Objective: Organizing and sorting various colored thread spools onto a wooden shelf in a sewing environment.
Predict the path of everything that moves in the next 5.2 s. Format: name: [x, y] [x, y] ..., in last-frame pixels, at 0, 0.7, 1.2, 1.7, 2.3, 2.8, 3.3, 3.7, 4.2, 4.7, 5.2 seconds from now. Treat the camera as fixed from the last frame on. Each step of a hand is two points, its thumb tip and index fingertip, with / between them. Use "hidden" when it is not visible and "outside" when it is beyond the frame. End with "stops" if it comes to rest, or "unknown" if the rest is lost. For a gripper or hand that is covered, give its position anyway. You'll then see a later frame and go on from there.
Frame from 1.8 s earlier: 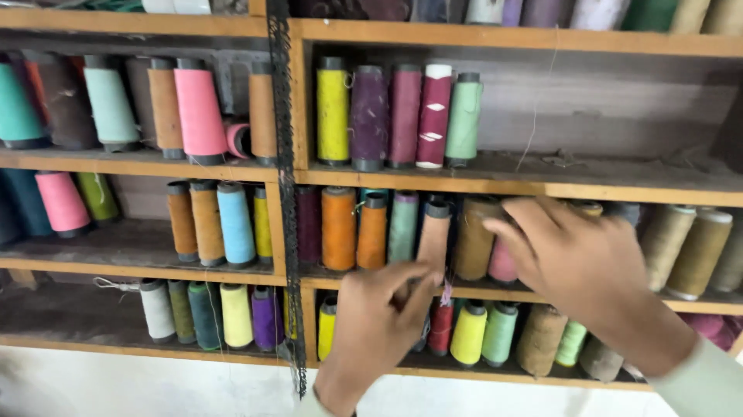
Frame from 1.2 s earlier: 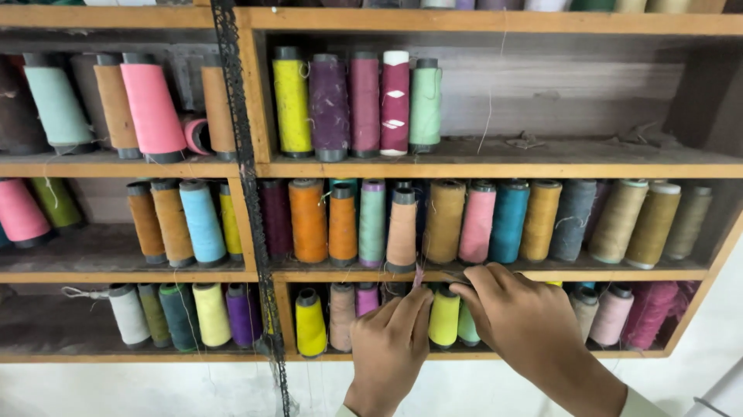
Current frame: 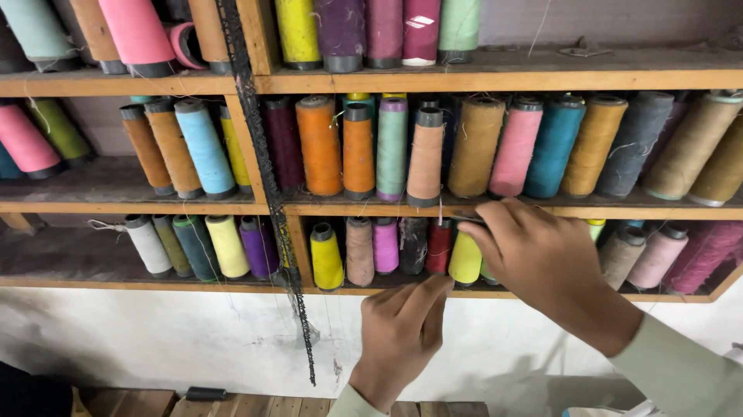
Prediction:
small green-handled thread snips: [467, 218] [415, 238] [376, 259] [361, 228] [354, 123] [351, 103] [379, 82] [364, 97] [330, 119] [303, 207] [253, 228]
left hand: [442, 286]/[448, 285] [359, 270]/[357, 265] [327, 272]/[320, 260] [320, 277]/[316, 268] [334, 183]/[339, 183] [324, 185]/[322, 191] [314, 225]/[317, 240] [309, 184]/[291, 189] [205, 187]/[209, 183] [201, 238]/[203, 233] [248, 251]/[256, 243]
right hand: [464, 221]/[491, 225] [415, 246]/[441, 251] [377, 267]/[394, 275] [358, 233]/[384, 238] [349, 133]/[383, 138] [341, 115]/[384, 107] [374, 86]/[407, 88] [351, 108]/[393, 98] [325, 139]/[378, 150] [294, 220]/[328, 219] [255, 230]/[283, 245]

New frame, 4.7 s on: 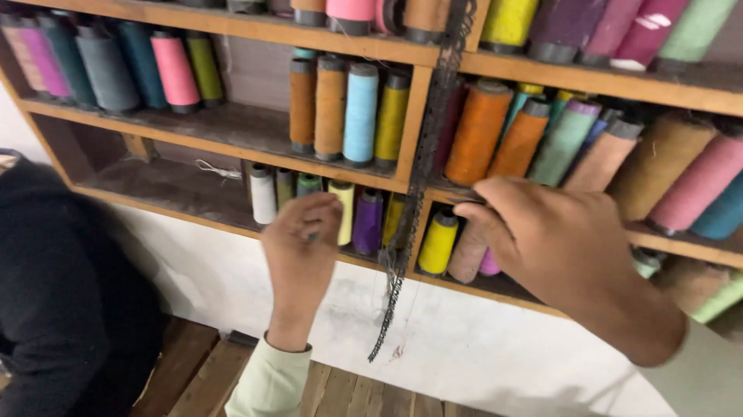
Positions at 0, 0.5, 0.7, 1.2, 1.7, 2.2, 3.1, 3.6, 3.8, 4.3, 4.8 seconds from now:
small green-handled thread snips: [467, 197] [396, 206] [385, 195] [366, 184] [379, 209] [313, 181] [309, 182] [310, 222] [320, 251] [310, 246] [312, 248]
left hand: [339, 204]/[340, 200] [378, 227]/[384, 221] [367, 233]/[376, 231] [350, 252]/[360, 249] [308, 199]/[299, 196] [309, 198]/[307, 193] [296, 215]/[297, 214] [264, 229]/[255, 243] [284, 259]/[271, 274] [297, 274]/[309, 274] [283, 274]/[279, 279]
right hand: [458, 209]/[487, 214] [397, 208]/[428, 230] [383, 197]/[408, 214] [359, 190]/[383, 196] [370, 214]/[394, 218] [308, 183]/[335, 191] [307, 188]/[323, 189] [303, 224]/[324, 231] [316, 253]/[334, 260] [309, 248]/[327, 261] [307, 252]/[324, 256]

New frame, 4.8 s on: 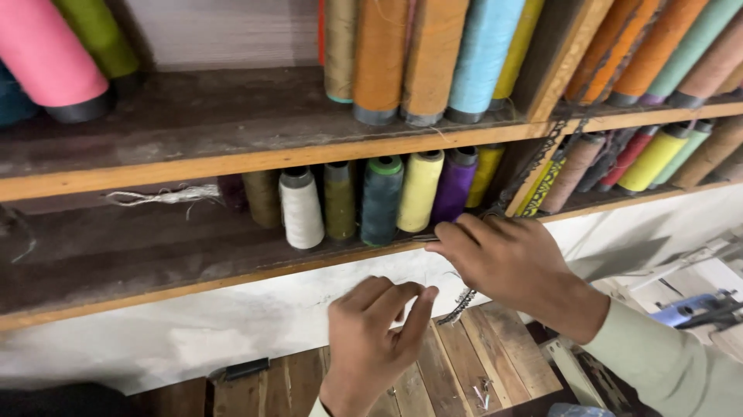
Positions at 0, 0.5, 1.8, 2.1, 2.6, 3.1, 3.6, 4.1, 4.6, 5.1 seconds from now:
small green-handled thread snips: [427, 239] [419, 236] [525, 258] [571, 236] [557, 230] [575, 166] [542, 133] [542, 124] [551, 130] [527, 91]
left hand: [431, 288]/[423, 296] [376, 264]/[376, 264] [440, 251]/[446, 252] [494, 215]/[478, 208] [507, 221]/[498, 226] [519, 156]/[515, 144] [512, 130]/[508, 115] [530, 132]/[526, 124] [511, 136]/[507, 127] [517, 78]/[512, 55]
right hand: [425, 246]/[452, 242] [415, 247]/[436, 240] [493, 250]/[506, 248] [536, 227]/[551, 228] [538, 240]/[526, 224] [555, 173]/[556, 152] [545, 138]/[557, 133] [538, 132]/[579, 133] [551, 142]/[583, 131] [529, 107]/[573, 102]

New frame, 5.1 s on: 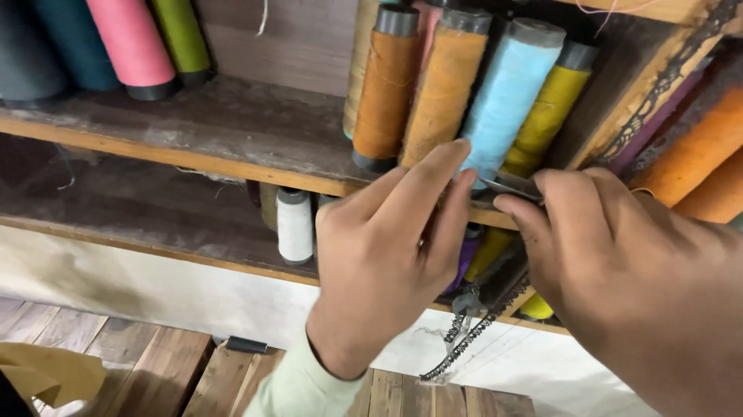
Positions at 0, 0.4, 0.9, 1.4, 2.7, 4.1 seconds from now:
small green-handled thread snips: [515, 188] [515, 177] [519, 188] [489, 209] [459, 241] [430, 193]
left hand: [465, 174]/[464, 150] [466, 157]/[472, 136] [461, 169]/[467, 153] [456, 180]/[461, 161] [381, 215]/[380, 208] [348, 182]/[349, 162]
right hand: [512, 205]/[565, 216] [528, 186]/[561, 220] [519, 208]/[558, 217] [490, 231]/[534, 245] [465, 267]/[513, 265] [445, 209]/[497, 232]

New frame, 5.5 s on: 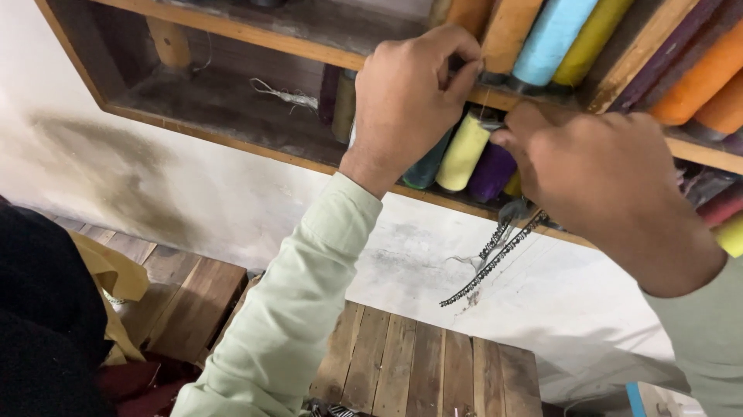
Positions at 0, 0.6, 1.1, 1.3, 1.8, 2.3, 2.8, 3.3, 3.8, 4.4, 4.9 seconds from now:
small green-handled thread snips: [495, 125] [535, 108] [509, 98] [501, 95] [512, 101] [530, 172] [654, 239] outside [724, 156] outside outside
left hand: [472, 65]/[467, 72] [489, 90]/[478, 87] [471, 99]/[476, 107] [472, 98]/[474, 98] [462, 77]/[464, 80] [490, 102]/[499, 111] [668, 177]/[672, 179] [724, 152]/[725, 148] [734, 149]/[739, 155] outside outside
right hand: [500, 140]/[540, 139] [515, 124]/[573, 124] [500, 111]/[549, 113] [490, 106]/[539, 108] [501, 114]/[542, 114] [515, 174]/[536, 181] [630, 227]/[652, 238] [723, 189]/[740, 203] [729, 162]/[721, 175] outside outside

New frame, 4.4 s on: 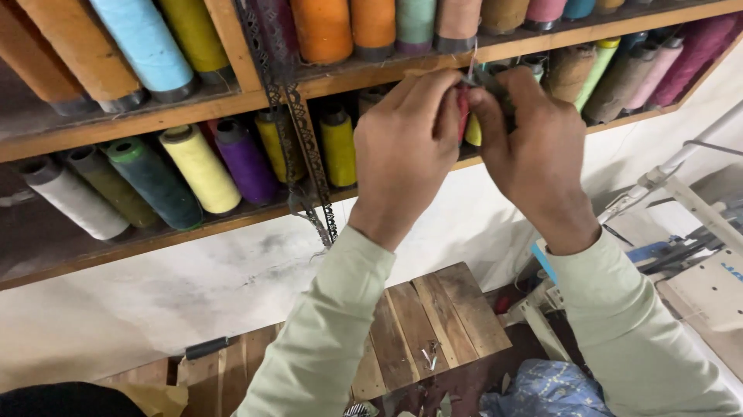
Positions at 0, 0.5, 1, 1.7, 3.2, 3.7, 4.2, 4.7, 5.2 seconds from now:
small green-handled thread snips: [490, 85] [507, 78] [473, 74] [472, 73] [471, 71] [491, 120] [390, 192] [381, 193] [366, 192]
left hand: [460, 90]/[458, 81] [469, 74]/[476, 52] [433, 72]/[429, 56] [427, 70]/[430, 73] [434, 39]/[425, 44] [415, 99]/[404, 118] [366, 203]/[352, 207] [356, 216]/[362, 213] [354, 224]/[362, 222]
right hand: [476, 91]/[500, 101] [490, 82]/[513, 78] [473, 80]/[474, 56] [451, 79]/[482, 75] [449, 81]/[475, 70] [457, 129]/[485, 128] [386, 193]/[400, 187] [369, 199]/[390, 189] [368, 199]/[386, 200]

